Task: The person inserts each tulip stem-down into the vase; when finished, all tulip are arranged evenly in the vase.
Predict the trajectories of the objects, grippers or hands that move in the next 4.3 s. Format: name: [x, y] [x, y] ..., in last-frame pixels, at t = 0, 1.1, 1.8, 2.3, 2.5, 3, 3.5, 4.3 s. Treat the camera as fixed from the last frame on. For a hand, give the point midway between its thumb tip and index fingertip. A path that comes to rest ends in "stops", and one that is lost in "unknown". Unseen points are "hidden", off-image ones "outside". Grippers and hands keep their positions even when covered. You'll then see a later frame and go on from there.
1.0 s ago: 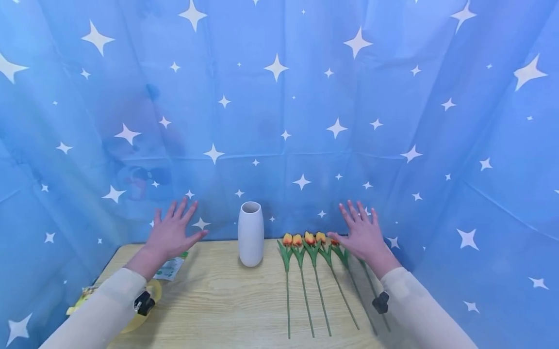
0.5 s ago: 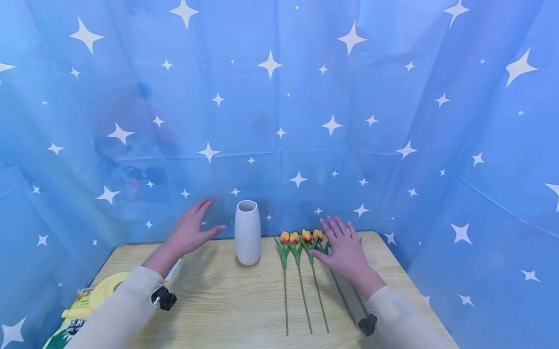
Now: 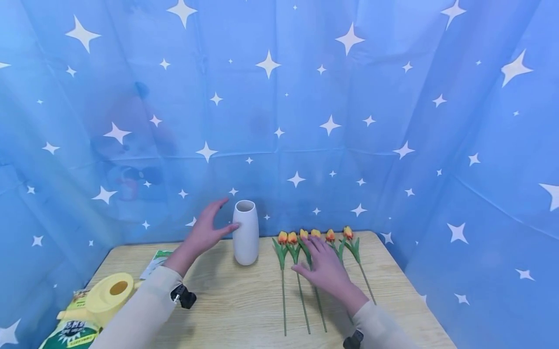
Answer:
yellow-orange tulip: [282, 266] [282, 266] [282, 266] [282, 258] [280, 251] [284, 228] [297, 219] [317, 192]
left hand: [240, 211] [254, 210] stops
right hand: [305, 252] [287, 270] [291, 272] [290, 266] [289, 260] [289, 239] [297, 230] [316, 190]

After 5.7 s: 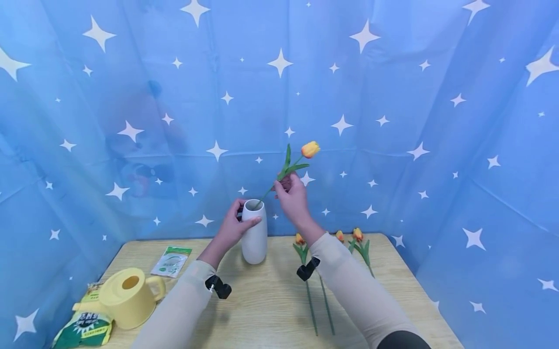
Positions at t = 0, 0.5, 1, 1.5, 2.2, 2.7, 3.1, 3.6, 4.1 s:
yellow-orange tulip: [283, 175] [263, 183] [258, 196] stops
right hand: [282, 180] [266, 192] [261, 196] [263, 197] [295, 230] [308, 260] [310, 266] stops

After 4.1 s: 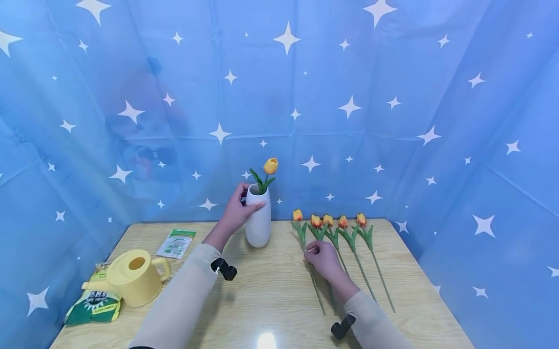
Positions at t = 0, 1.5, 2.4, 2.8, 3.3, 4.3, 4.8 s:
yellow-orange tulip: [304, 245] [330, 201] [337, 169] [316, 165] [288, 166] [252, 172] [251, 185]
right hand: [313, 253] [326, 207] [326, 173] [308, 170] [283, 177] [261, 183] [261, 184]

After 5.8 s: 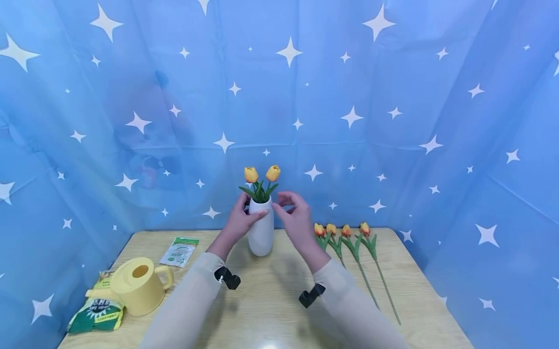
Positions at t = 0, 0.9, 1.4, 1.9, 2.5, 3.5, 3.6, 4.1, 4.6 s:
yellow-orange tulip: [323, 243] [323, 243] [323, 243] [323, 243] [324, 255] [325, 247] [325, 246] [332, 238] [336, 227]
right hand: [280, 199] [325, 247] [331, 260] [331, 264] [332, 265] [333, 258] [332, 257] [334, 250] [337, 237]

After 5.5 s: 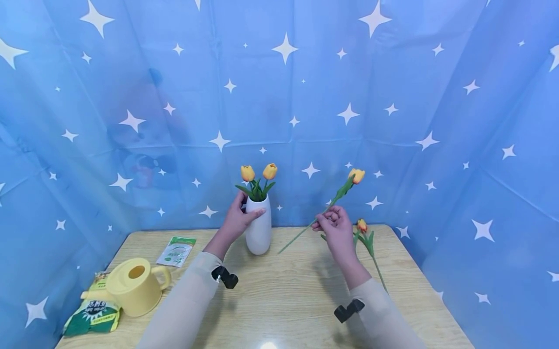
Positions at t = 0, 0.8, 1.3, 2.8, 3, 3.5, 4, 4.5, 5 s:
yellow-orange tulip: [333, 203] [339, 186] [337, 180] [264, 179] [263, 181] [258, 187] [259, 189] stops
right hand: [328, 212] [330, 190] [322, 181] [267, 185] [267, 185] [266, 189] [265, 192] [269, 192] [285, 200]

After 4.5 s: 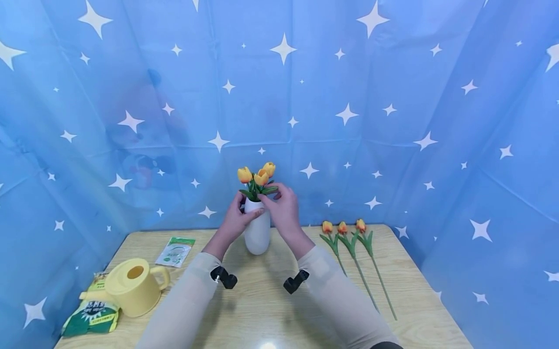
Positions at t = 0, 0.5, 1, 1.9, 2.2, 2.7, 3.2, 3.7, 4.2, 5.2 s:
yellow-orange tulip: [335, 252] [335, 252] [335, 252] [335, 252] [335, 252] [337, 252] [334, 253] [336, 241] [339, 234] [355, 211]
right hand: [268, 192] [284, 200] [306, 224] [344, 259] [346, 264] [346, 264] [344, 267] [339, 254] [337, 249] [341, 221]

